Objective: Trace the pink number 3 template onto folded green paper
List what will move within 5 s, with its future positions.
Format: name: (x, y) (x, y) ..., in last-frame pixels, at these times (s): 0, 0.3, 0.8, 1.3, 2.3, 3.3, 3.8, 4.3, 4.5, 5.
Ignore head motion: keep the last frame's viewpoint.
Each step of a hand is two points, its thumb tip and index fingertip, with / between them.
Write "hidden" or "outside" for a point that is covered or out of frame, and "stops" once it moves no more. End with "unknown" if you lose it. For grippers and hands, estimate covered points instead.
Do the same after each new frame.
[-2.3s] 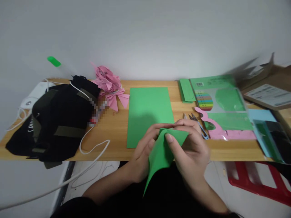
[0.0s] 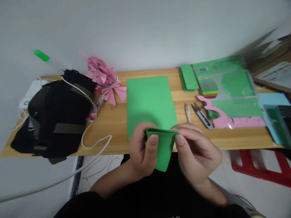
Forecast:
folded green paper: (164, 147) (164, 147) (165, 145) (167, 147) (168, 145) (174, 153) (177, 151) (177, 150) (177, 150) (176, 156)
left hand: (153, 136)/(160, 132) (154, 136)/(160, 133) (164, 137)/(163, 134) (169, 137)/(166, 135) (177, 147)/(179, 145) (168, 157)/(184, 144) (176, 152)/(183, 143) (179, 148)/(183, 145) (181, 150)/(183, 145) (176, 151)/(185, 155)
right hand: (174, 136)/(173, 132) (174, 137)/(174, 133) (174, 139)/(174, 133) (176, 139)/(177, 135) (178, 147)/(181, 139) (189, 148)/(184, 144) (185, 147)/(186, 142) (181, 147)/(185, 145) (186, 149)/(188, 147) unknown

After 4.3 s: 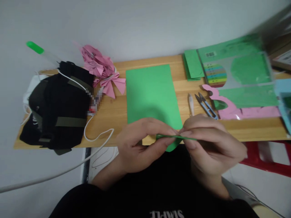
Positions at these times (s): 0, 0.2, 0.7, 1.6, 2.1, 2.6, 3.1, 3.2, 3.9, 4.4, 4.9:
folded green paper: (175, 141) (175, 142) (172, 147) (146, 146) (155, 134) (155, 134) (155, 134) (155, 134) (156, 133) stops
left hand: (177, 140)/(181, 136) (179, 141)/(181, 136) (172, 142)/(183, 146) (167, 134)/(166, 136) (165, 147)/(170, 137) (164, 147)/(169, 136) (165, 147)/(170, 138) (167, 149)/(171, 139) (165, 145)/(170, 131) (153, 147)/(154, 131) (155, 146)/(153, 130)

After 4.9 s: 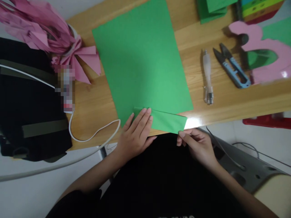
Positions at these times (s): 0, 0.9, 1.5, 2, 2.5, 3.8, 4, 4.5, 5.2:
folded green paper: (159, 120) (160, 121) (160, 120) (159, 121) (162, 119) (155, 114) stops
left hand: (158, 136)/(153, 118) (169, 131)/(159, 111) (167, 126)/(182, 115) (156, 132)/(159, 114) (165, 139)/(161, 116) (174, 124)/(178, 108) (169, 125)/(172, 107) (147, 140)/(138, 110) (144, 141)/(132, 110)
right hand: (178, 132)/(179, 139) (178, 132)/(179, 138) (178, 132)/(179, 139) (178, 132)/(179, 137) (183, 126)/(182, 132) (173, 129)/(175, 102) (172, 127)/(175, 99) (161, 127)/(172, 102) (133, 138)/(129, 110)

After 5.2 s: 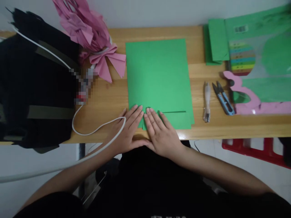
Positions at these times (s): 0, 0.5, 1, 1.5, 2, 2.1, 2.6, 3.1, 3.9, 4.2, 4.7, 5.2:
folded green paper: (165, 121) (165, 121) (164, 121) (164, 121) (165, 121) (165, 121) (167, 121) (166, 120) (165, 121) (166, 121) (165, 121) (170, 141)
left hand: (149, 144)/(145, 114) (145, 138)/(146, 124) (162, 155)/(169, 144) (158, 146)/(158, 131) (159, 142)/(151, 117) (159, 142)/(151, 117) (158, 141)/(149, 118) (157, 142)/(154, 122) (156, 139)/(152, 120) (160, 141)/(152, 120) (164, 140)/(155, 117) (167, 141)/(172, 132)
right hand: (139, 140)/(145, 113) (161, 135)/(167, 111) (167, 142)/(178, 116) (166, 143)/(180, 115) (166, 142)/(180, 115) (166, 141)/(180, 115) (147, 149)/(149, 122) (150, 147)/(156, 117) (160, 144)/(170, 115) (172, 143)/(186, 115) (176, 141)/(182, 117) (194, 152)/(189, 149)

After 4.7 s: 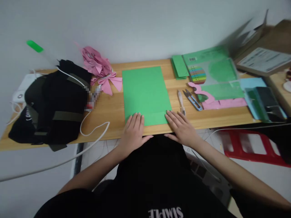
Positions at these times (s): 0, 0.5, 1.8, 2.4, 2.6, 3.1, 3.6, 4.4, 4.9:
folded green paper: (152, 119) (156, 131) (166, 34) (152, 21) (152, 21) (153, 22) (155, 15) (152, 8) (147, 17)
left hand: (154, 135)/(144, 116) (155, 132)/(157, 126) (172, 45)/(165, 68) (147, 20)/outside (146, 14)/outside (150, 18)/(156, 4) (152, 16)/(157, 9) (151, 11)/(160, 1) unknown
right hand: (163, 135)/(164, 114) (173, 135)/(168, 133) (162, 24)/(164, 4) (162, 26)/outside (159, 30)/(157, 1) (155, 30)/outside (156, 30)/(155, 3) (154, 28)/(153, 3) (160, 25)/outside

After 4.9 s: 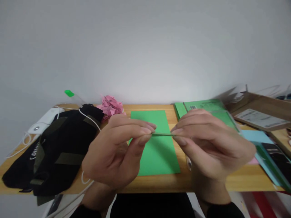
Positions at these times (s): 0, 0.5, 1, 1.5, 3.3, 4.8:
folded green paper: (162, 134) (167, 132) (169, 130) (173, 136) (202, 120) (171, 109)
right hand: (170, 135)/(172, 138) (179, 132)/(185, 138) (182, 129)/(182, 127) (173, 136)/(175, 140) (240, 97)/(226, 94) (203, 115)/(203, 104)

